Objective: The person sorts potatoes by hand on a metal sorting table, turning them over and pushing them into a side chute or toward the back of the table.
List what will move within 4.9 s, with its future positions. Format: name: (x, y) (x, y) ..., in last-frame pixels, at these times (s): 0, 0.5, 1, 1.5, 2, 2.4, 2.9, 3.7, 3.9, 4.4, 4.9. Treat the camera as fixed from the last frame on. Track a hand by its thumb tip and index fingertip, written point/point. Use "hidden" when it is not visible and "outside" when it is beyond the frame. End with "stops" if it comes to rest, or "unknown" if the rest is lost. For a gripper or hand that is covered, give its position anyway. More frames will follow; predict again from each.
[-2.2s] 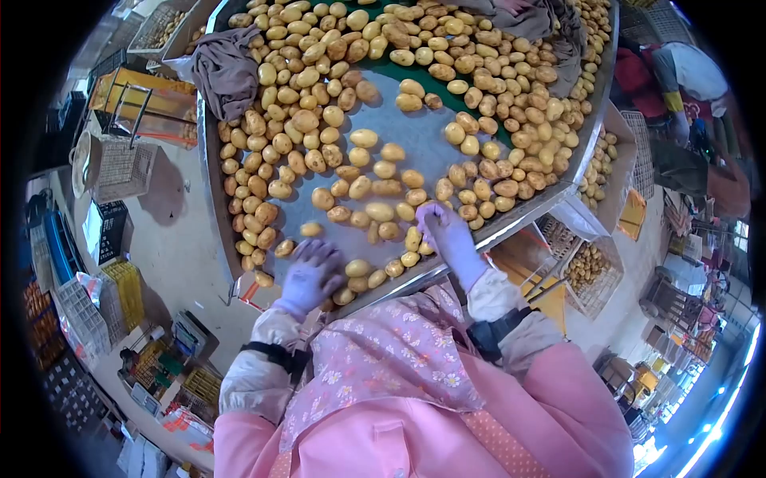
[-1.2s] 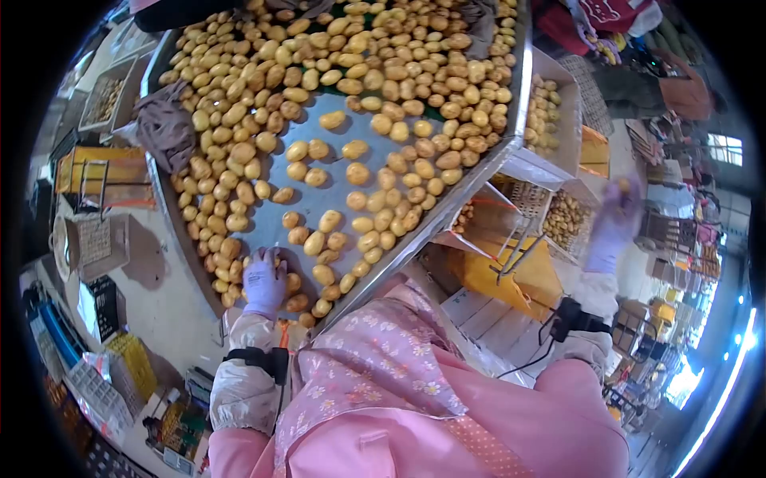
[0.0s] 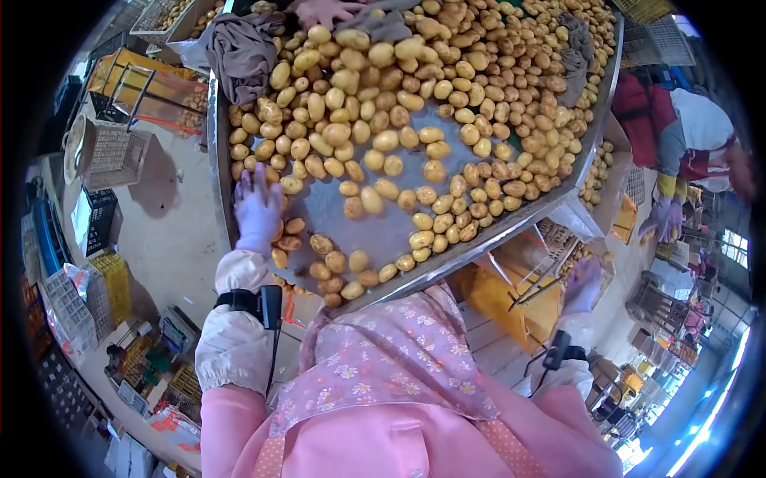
left hand: (286, 190)/(270, 167) (313, 269)/(313, 247) (355, 185)/(347, 153) (309, 265)/(309, 241) (302, 278)/(299, 257) (298, 158)/(285, 133) (312, 233)/(300, 220) unknown
right hand: (587, 256)/(588, 250) (429, 181)/(421, 168) (411, 167)/(402, 149) (483, 202)/(484, 184) (406, 163)/(402, 134) (346, 189)/(332, 159) (432, 251)/(434, 224) (544, 208)/(555, 195) (372, 231)/(371, 203) (336, 98)/(344, 70) (368, 194)/(361, 176)

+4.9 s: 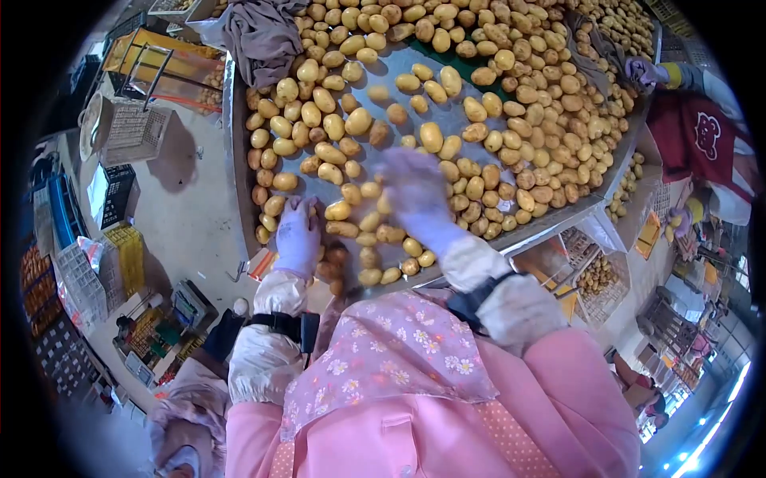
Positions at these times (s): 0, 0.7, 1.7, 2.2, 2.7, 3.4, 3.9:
left hand: (311, 216)/(310, 199) (333, 268)/(334, 248) (367, 189)/(379, 167) (363, 181)/(365, 167) (338, 207)/(331, 187) (333, 219)/(331, 198) (364, 276)/(375, 256)
right hand: (388, 188)/(382, 170) (518, 264)/(526, 255) (467, 215)/(469, 192) (421, 221)/(417, 189) (596, 257)/(592, 243) (548, 253)/(546, 247) (546, 258)/(551, 246)

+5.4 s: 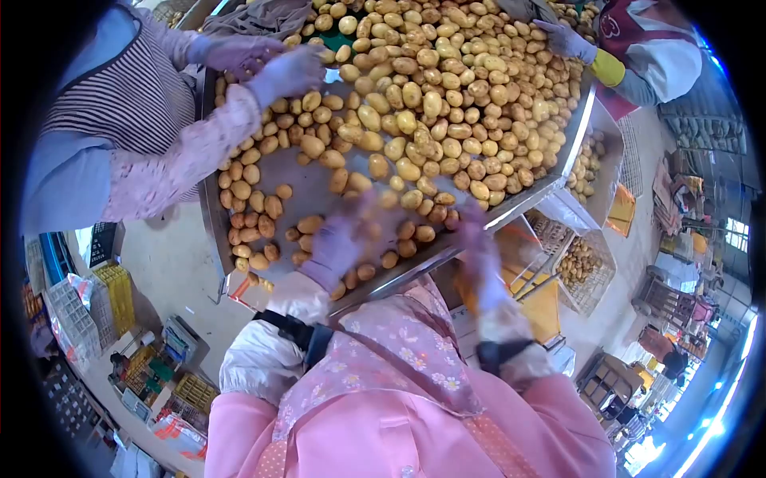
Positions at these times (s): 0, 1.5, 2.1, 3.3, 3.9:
left hand: (368, 225)/(369, 195) (346, 279)/(354, 254) (258, 197)/(255, 177) (283, 250)/(276, 232) (339, 215)/(329, 187)
right hand: (458, 232)/(456, 215) (423, 177)/(436, 154) (280, 135)/(278, 103) (319, 238)/(314, 228) (506, 257)/(510, 240)

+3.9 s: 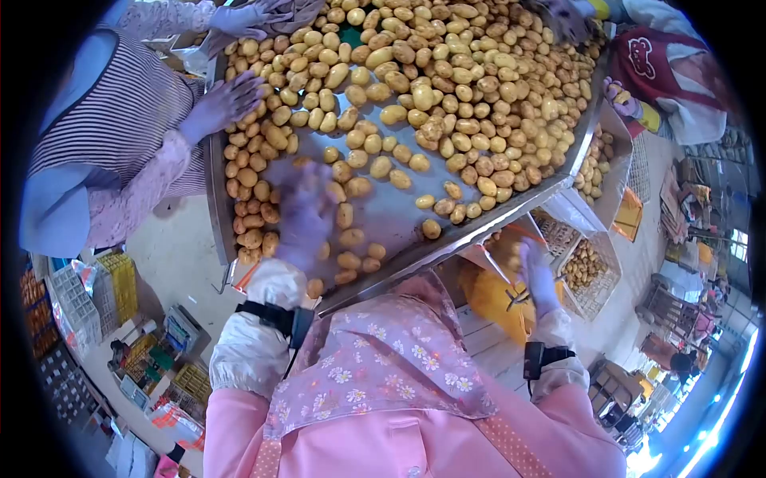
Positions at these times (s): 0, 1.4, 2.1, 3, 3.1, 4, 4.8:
left hand: (344, 204)/(335, 176) (331, 277)/(339, 256) (358, 232)/(370, 214) (298, 209)/(297, 182) (297, 209)/(294, 184) (360, 254)/(369, 232) (306, 186)/(294, 161)
right hand: (512, 254)/(516, 238) (429, 208)/(427, 193) (493, 221)/(500, 208) (398, 194)/(415, 166) (360, 219)/(364, 185) (384, 213)/(371, 200) (384, 164)/(374, 145)

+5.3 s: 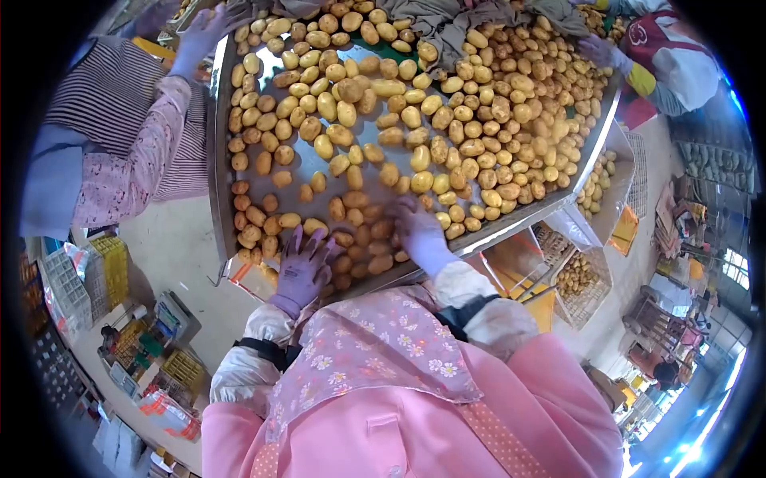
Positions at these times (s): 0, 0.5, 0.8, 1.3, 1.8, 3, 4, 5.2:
left hand: (324, 269)/(330, 241) (356, 220)/(359, 198) (327, 263)/(333, 240) (300, 128)/(294, 104) (305, 282)/(311, 256) (327, 231)/(328, 214) (337, 233)/(338, 233) (353, 263)/(357, 255)
right hand: (404, 226)/(401, 215) (471, 212)/(493, 185) (402, 226)/(391, 196) (354, 176)/(349, 138) (399, 235)/(394, 200) (499, 204)/(503, 200) (414, 239)/(413, 222) (398, 188)/(416, 155)

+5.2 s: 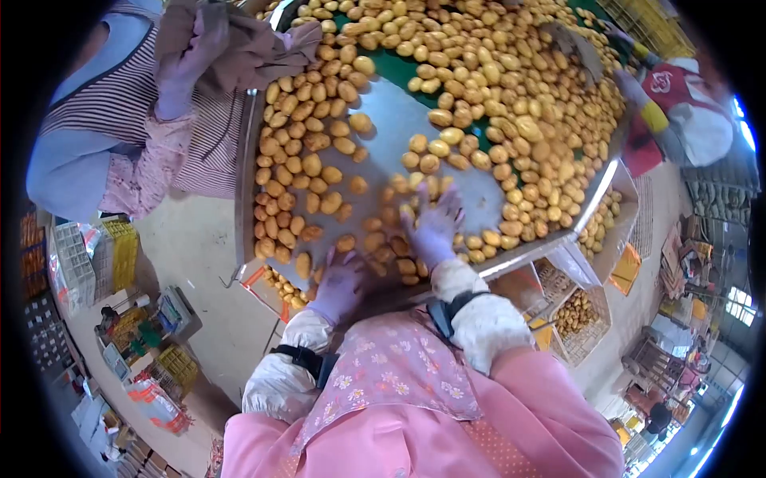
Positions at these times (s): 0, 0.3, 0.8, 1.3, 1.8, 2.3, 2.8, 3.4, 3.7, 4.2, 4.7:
left hand: (361, 283)/(366, 275) (267, 211)/(268, 191) (347, 227)/(344, 193) (371, 315)/(376, 298) (274, 271)/(275, 258) (332, 271)/(336, 251) (364, 267)/(361, 243) (322, 245)/(326, 225) (357, 230)/(362, 205) (421, 289)/(434, 253) (359, 265)/(347, 232)
right hand: (410, 217)/(429, 188) (441, 168)/(452, 143) (393, 234)/(382, 208) (397, 271)/(421, 243) (336, 211)/(326, 199) (486, 285)/(496, 266) (461, 283)/(460, 270) (553, 283)/(572, 277) (443, 244)/(441, 225) (424, 279)/(423, 265) (484, 247)/(502, 230)

